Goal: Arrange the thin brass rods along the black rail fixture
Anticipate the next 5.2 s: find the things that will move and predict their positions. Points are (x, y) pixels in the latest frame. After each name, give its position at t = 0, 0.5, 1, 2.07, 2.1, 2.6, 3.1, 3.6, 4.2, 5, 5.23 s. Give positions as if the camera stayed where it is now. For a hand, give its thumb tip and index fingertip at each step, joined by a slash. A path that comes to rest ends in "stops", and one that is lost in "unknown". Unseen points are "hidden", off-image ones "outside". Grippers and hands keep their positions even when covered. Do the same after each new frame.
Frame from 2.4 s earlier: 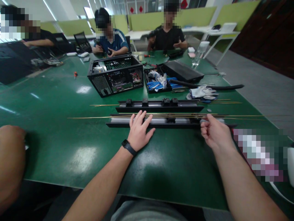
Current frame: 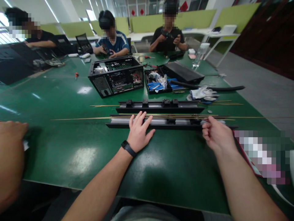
thin brass rods: (162, 117) (159, 116) (158, 116) (159, 116) (159, 116) (162, 117) (164, 116) (167, 116) stops
right hand: (205, 115)/(207, 121) (204, 112)/(206, 120) (204, 115)/(207, 121) (209, 112)/(211, 120) (206, 112)/(209, 120) (206, 112)/(208, 121) (208, 112)/(211, 120) (211, 113)/(212, 120) (210, 112)/(212, 120) (211, 113)/(213, 120) (205, 113)/(209, 121)

